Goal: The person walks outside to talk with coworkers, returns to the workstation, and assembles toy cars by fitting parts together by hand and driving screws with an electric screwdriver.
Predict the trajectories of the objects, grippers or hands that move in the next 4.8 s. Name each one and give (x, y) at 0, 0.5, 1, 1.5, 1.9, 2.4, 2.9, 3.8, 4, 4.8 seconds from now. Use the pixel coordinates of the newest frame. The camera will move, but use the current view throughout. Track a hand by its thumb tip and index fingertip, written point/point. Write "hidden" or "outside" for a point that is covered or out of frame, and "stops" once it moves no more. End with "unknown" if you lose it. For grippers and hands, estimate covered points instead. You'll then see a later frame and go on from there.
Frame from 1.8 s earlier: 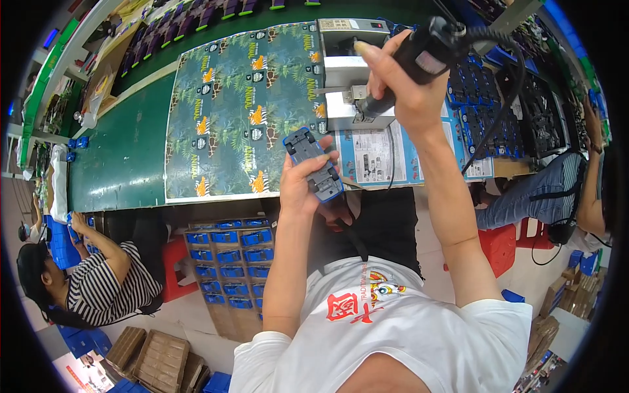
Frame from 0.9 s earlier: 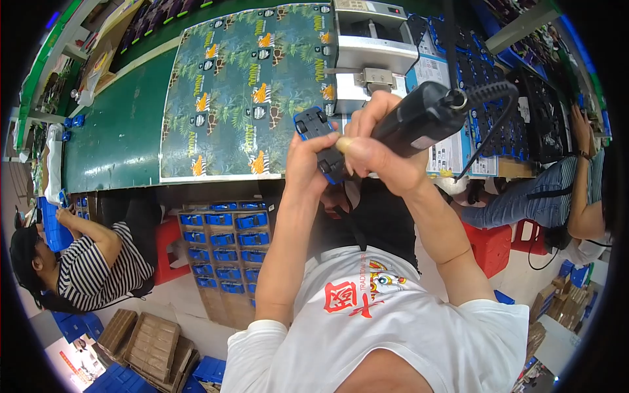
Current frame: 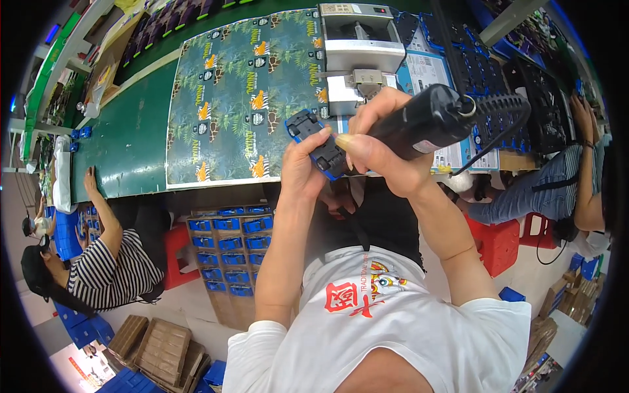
blue toy car: (318, 144) (317, 149) (320, 137) (317, 134) (315, 131) (313, 154) (364, 200) (374, 205) (374, 206) (361, 217)
black electric screwdriver: (411, 126) (414, 137) (423, 133) (418, 128) (446, 109) (449, 88) (453, 97) stops
left hand: (323, 131)/(324, 123) (320, 128)/(323, 124) (313, 124)/(328, 119) (335, 150)/(308, 118) (322, 147)/(305, 118) (289, 167)/(296, 142) (349, 202)/(351, 178) (363, 215)/(350, 218) (357, 207)/(349, 214) (368, 220)/(360, 203)
right hand: (347, 142)/(364, 136) (351, 150)/(376, 146) (358, 142)/(377, 134) (360, 137)/(371, 128) (447, 84)/(441, 88) (428, 74)/(438, 63) (373, 193)/(372, 178) (385, 208)/(384, 187) (384, 202)/(383, 186) (366, 217)/(361, 198)

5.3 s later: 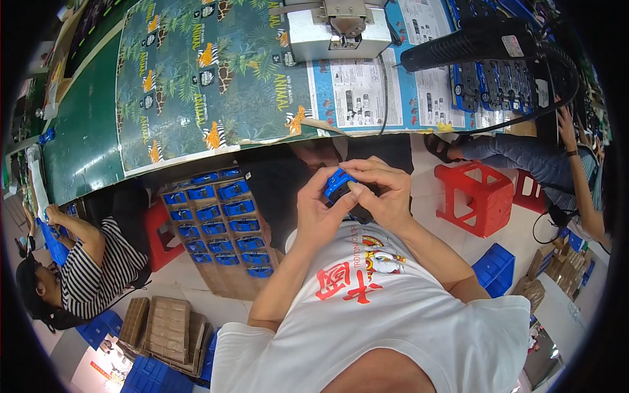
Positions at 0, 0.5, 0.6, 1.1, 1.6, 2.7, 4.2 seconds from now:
blue toy car: (348, 193) (353, 198) (353, 199) (354, 199) (357, 199) (361, 200) (362, 201)
right hand: (354, 188)/(348, 174) (356, 181)/(349, 171) (357, 181)/(350, 172) (359, 177)/(353, 173) (368, 181)/(358, 177) (370, 170)/(368, 176) (368, 183)/(374, 185)

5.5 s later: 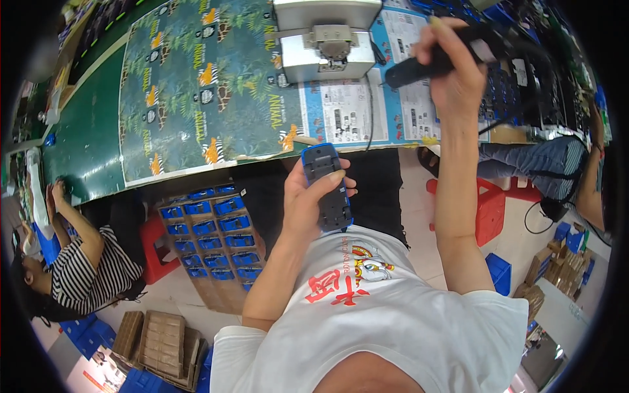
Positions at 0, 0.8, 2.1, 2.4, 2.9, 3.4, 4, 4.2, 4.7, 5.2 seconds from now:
blue toy car: (326, 188) (332, 190) (323, 186) (322, 176) (304, 169) (310, 168) (283, 160) (285, 162) (284, 168) (283, 174)
black electric screwdriver: (447, 56) (435, 176) (430, 167) (410, 120) (306, 49) (326, 61) (379, 131) (397, 140) (426, 152) (429, 148)
left hand: (338, 174)/(335, 158) (347, 179)/(340, 159) (344, 171)/(339, 154) (339, 161)/(332, 145) (311, 146)/(312, 142) (315, 142)/(314, 139) (295, 143)/(284, 127) (294, 142)/(287, 127) (285, 141)/(286, 134) (287, 150)/(288, 141)
right hand: (441, 40)/(434, 27) (380, 198)/(390, 149) (400, 245)/(401, 183) (356, 150)/(363, 100) (259, 57)/(273, 16) (264, 58)/(275, 25) (310, 160)/(337, 126) (349, 183)/(369, 134) (375, 182)/(380, 129) (355, 167)/(374, 136)

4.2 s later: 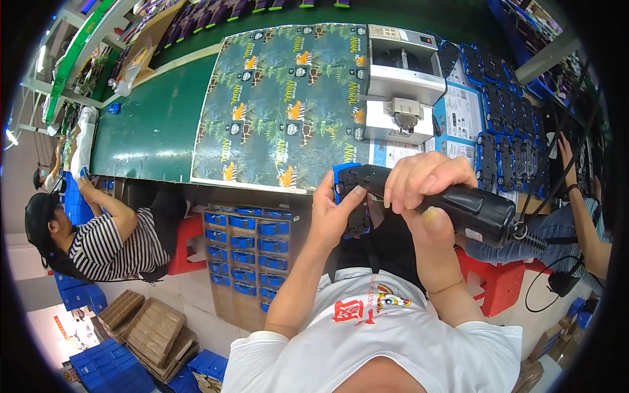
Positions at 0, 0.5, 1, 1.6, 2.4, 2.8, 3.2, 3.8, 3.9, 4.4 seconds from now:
blue toy car: (352, 200) (345, 203) (345, 214) (365, 220) (369, 235) (366, 234) (368, 234) (369, 233) (364, 232) (340, 216)
black electric screwdriver: (442, 199) (454, 210) (460, 213) (458, 208) (454, 231) (452, 232) (454, 231) (461, 235) (482, 225) (491, 168)
left hand: (363, 187)/(360, 173) (355, 184)/(356, 178) (356, 191)/(357, 184) (364, 195)/(367, 189) (381, 215)/(381, 203) (380, 215)/(381, 204) (379, 215)/(380, 203) (372, 205)/(379, 200) (351, 193)/(375, 199) (316, 175)/(356, 183)
right hand: (415, 217)/(431, 190) (431, 217)/(437, 189) (419, 209)/(434, 192) (458, 214)/(449, 184) (409, 250)/(428, 222) (412, 259)/(428, 227) (415, 262)/(429, 223) (426, 266)/(432, 216) (472, 253)/(469, 205) (474, 146)/(479, 144)

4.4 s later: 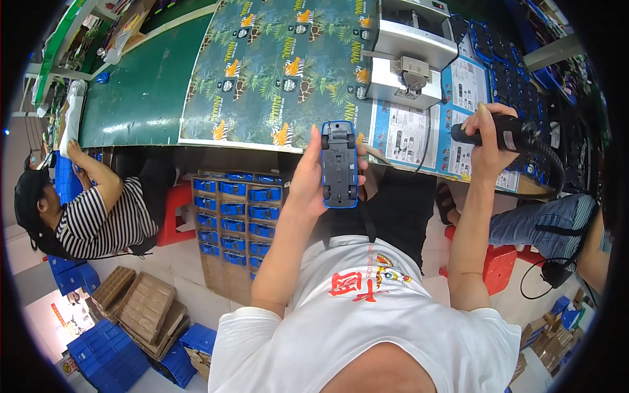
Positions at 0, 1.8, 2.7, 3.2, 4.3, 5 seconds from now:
blue toy car: (339, 164) (79, 135) (79, 135) (79, 135) hidden hidden
black electric screwdriver: (496, 134) (487, 123) (485, 126) (485, 120) (557, 198) (543, 217)
left hand: (310, 130)/(353, 140) (174, 117)/(158, 115) (196, 123)/(175, 121) (221, 131)/(191, 123) (373, 202)/(369, 163) (487, 147)/(475, 118)
right hand: (480, 110)/(485, 108) (473, 105)/(476, 105) (470, 111)/(477, 105) (468, 106)/(473, 99) (551, 188)/(553, 174) (548, 218)/(547, 206)

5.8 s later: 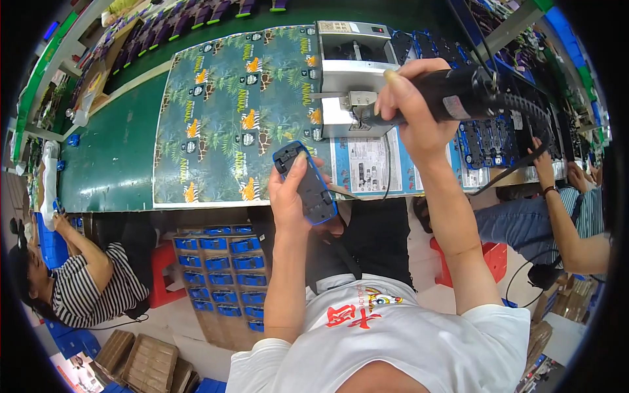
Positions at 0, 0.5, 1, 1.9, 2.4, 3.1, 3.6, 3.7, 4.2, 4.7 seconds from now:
black electric screwdriver: (437, 97) (441, 98) (410, 131) (417, 146) (440, 90) (417, 158) (387, 160) (384, 153) (379, 164) (451, 174)
blue toy car: (306, 183) (316, 181) (322, 183) (322, 177) (286, 169) (292, 169) (294, 170) (295, 170) (292, 170) (286, 162)
left hand: (298, 159)/(303, 154) (321, 162)/(318, 153) (331, 164)/(329, 153) (326, 156)/(325, 150) (292, 169)/(282, 143) (301, 167)/(288, 145) (298, 166)/(294, 145) (300, 167)/(299, 145) (297, 166)/(294, 142) (248, 137)/(289, 126)
right hand: (388, 82)/(395, 76) (424, 70)/(418, 74) (366, 123)/(379, 108) (393, 136)/(407, 122) (396, 74)/(407, 73) (395, 156)/(393, 144) (334, 173)/(345, 166) (330, 174)/(345, 164) (326, 197)/(339, 180) (449, 198)/(439, 159)

